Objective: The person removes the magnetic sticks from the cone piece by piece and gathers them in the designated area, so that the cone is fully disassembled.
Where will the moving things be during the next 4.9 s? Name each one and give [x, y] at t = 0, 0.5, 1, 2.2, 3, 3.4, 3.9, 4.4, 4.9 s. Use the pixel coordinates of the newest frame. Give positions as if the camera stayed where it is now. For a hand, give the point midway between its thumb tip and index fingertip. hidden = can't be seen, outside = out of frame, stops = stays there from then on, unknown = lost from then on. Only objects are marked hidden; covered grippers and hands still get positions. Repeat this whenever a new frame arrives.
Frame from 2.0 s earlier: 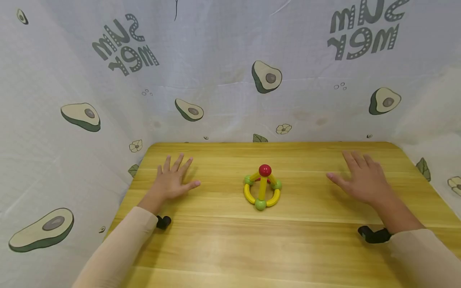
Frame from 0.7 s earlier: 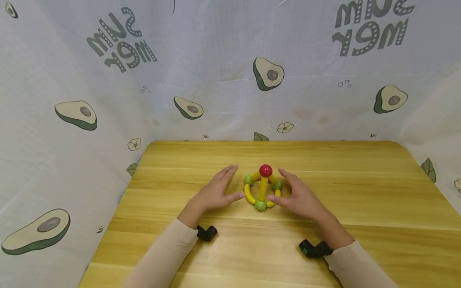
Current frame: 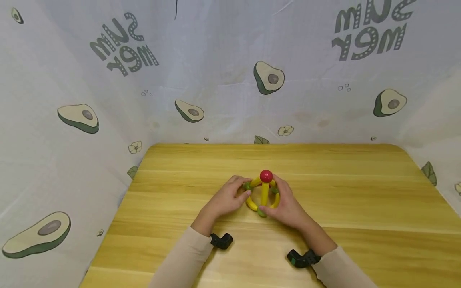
red magnetic ball: [266, 176] [266, 177] [262, 187] [255, 182] [235, 175] [221, 171] [214, 171] [209, 174] [208, 175]
straight yellow magnetic stick: [264, 194] [269, 196] [268, 204] stops
straight yellow magnetic stick: [256, 182] [255, 186] [253, 196] [252, 202] [254, 197] stops
green magnetic ball: [247, 186] [245, 193] hidden [246, 212] stops
ring of curved magnetic sticks and green balls: [262, 198] [262, 200] [259, 210] stops
left hand: [260, 187] [262, 192] [273, 190] [267, 184] [248, 176] [232, 171] [224, 172] [220, 174] [218, 175]

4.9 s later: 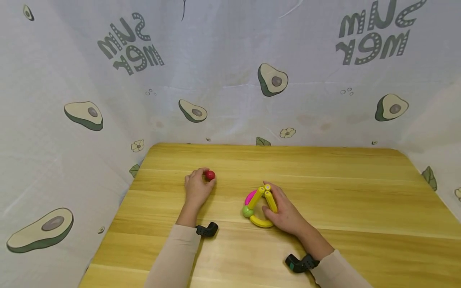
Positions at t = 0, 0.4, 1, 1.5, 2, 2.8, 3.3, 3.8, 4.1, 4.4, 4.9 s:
straight yellow magnetic stick: [272, 202] [272, 202] [272, 202] [272, 202] [272, 202] [274, 199] [275, 197] [274, 197] [273, 199] [273, 200] [265, 194]
straight yellow magnetic stick: [267, 188] [267, 188] [267, 188] [267, 188] [267, 188] [267, 186] [267, 186] [264, 189] [263, 191] [260, 192] [242, 177]
straight yellow magnetic stick: [256, 198] [256, 198] [256, 198] [256, 198] [258, 195] [243, 195] [233, 201] [229, 217] [232, 226] [233, 229] [240, 230]
green magnetic ball: [248, 212] [248, 212] [248, 212] [248, 212] [248, 212] [248, 211] [248, 210] [248, 216] [249, 221] [250, 224] [253, 220]
left hand: [220, 175] [220, 175] [220, 174] [225, 167] [267, 200] [255, 203] [241, 202] [255, 197] [268, 194] [270, 197] [255, 185]

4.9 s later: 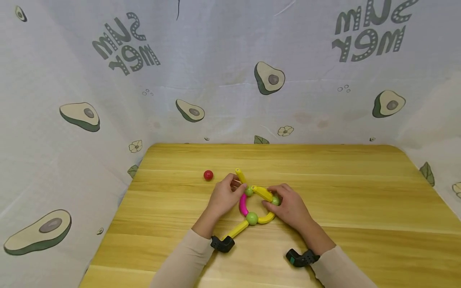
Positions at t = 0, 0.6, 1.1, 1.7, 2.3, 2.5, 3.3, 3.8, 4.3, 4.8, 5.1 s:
straight yellow magnetic stick: [263, 193] [261, 193] [261, 193] [258, 195] [258, 196] [258, 197] [239, 194] [213, 190] [213, 187] stops
straight yellow magnetic stick: [238, 229] [237, 228] [236, 228] [241, 232] [242, 236] [244, 237] [247, 232] [247, 232] [247, 232] [249, 232] [252, 232]
green magnetic ball: [252, 218] [251, 217] [250, 216] [254, 218] [257, 219] [257, 220] [261, 216] stops
left hand: [253, 184] [248, 185] [251, 182] [260, 195] [258, 198] [258, 198] [238, 194] [213, 190] [212, 188] stops
right hand: [274, 198] [275, 202] [275, 202] [277, 202] [278, 202] [279, 202] [283, 199] [283, 199] [283, 198] [283, 196] [285, 195]

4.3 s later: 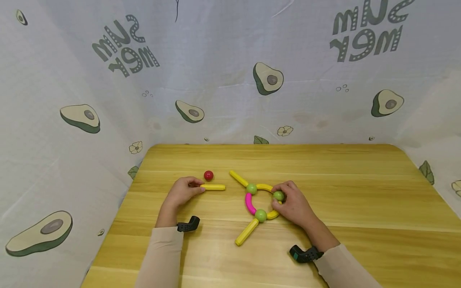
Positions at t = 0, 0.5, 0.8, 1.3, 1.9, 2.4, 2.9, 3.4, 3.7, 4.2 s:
straight yellow magnetic stick: [239, 178] [238, 178] [239, 179] [242, 184] [247, 198] [248, 198] [254, 200] [254, 201] [245, 203] [219, 195]
straight yellow magnetic stick: [247, 231] [249, 232] [252, 232] [269, 236] [295, 240] [296, 239] [305, 237] stops
green magnetic ball: [261, 215] [261, 215] [264, 215] [276, 215] [292, 216] [293, 218] hidden hidden hidden hidden
ring of curved magnetic sticks and green balls: [264, 202] [263, 201] [266, 200] [273, 201] [282, 203] [282, 203] [287, 204] [288, 203] [292, 201] [292, 201]
left hand: [212, 188] [211, 187] [210, 186] [231, 181] [254, 201] [254, 200] [259, 201] [257, 203] [248, 204] [220, 196]
right hand: [282, 198] [282, 196] [284, 195] [292, 193] [296, 190] [283, 195] [278, 202] [279, 201] [284, 197] [284, 197]

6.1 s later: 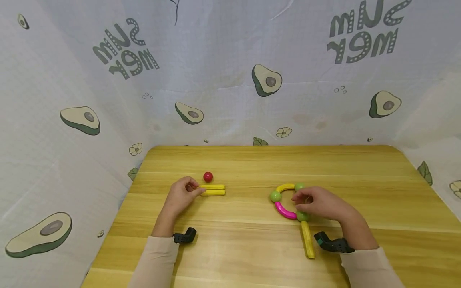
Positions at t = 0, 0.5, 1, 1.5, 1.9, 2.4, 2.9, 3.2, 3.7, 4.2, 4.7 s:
straight yellow magnetic stick: [308, 239] [301, 240] [272, 221] [259, 208] [255, 206] [250, 209] [249, 212] [229, 203] [214, 201] [213, 198] [212, 198]
green magnetic ball: [303, 216] [298, 215] [285, 207] [278, 206] [273, 209] [270, 210] [272, 206] stops
left hand: [209, 190] [214, 190] [222, 193] [244, 204] [255, 211] [253, 211] [250, 212] [231, 204] [212, 203] [210, 201] [208, 200]
right hand: [302, 207] [305, 217] [294, 210] [286, 207] [280, 209] [276, 213] [278, 210] [279, 209] [279, 209] [280, 209] [283, 202]

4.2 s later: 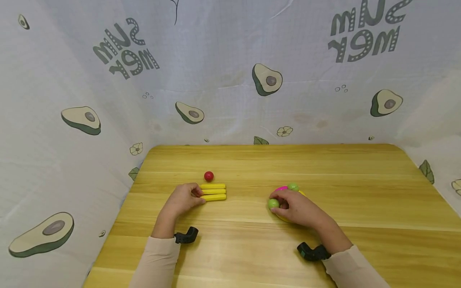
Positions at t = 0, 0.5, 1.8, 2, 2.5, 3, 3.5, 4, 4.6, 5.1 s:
green magnetic ball: [273, 204] [272, 205] [249, 210] [250, 212] [251, 212] [243, 198] [199, 174] stops
ring of curved magnetic sticks and green balls: [290, 204] [288, 204] [264, 223] [265, 224] [265, 224] [271, 219] stops
left hand: [211, 201] [209, 200] [261, 212] [261, 214] [262, 214] [252, 200] [209, 175] stops

